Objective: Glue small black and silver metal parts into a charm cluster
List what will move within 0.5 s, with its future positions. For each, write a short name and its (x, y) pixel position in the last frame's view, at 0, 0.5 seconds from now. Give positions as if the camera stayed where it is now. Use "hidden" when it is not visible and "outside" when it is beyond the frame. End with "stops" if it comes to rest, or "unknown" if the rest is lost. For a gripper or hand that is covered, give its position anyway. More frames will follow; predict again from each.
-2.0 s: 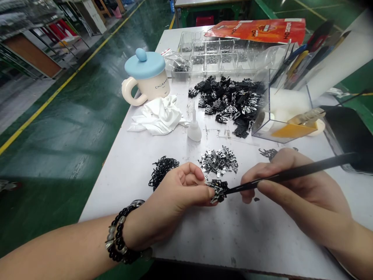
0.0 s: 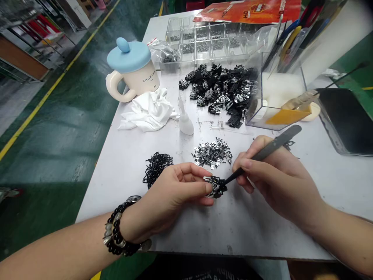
black tweezers: (262, 154) (272, 155)

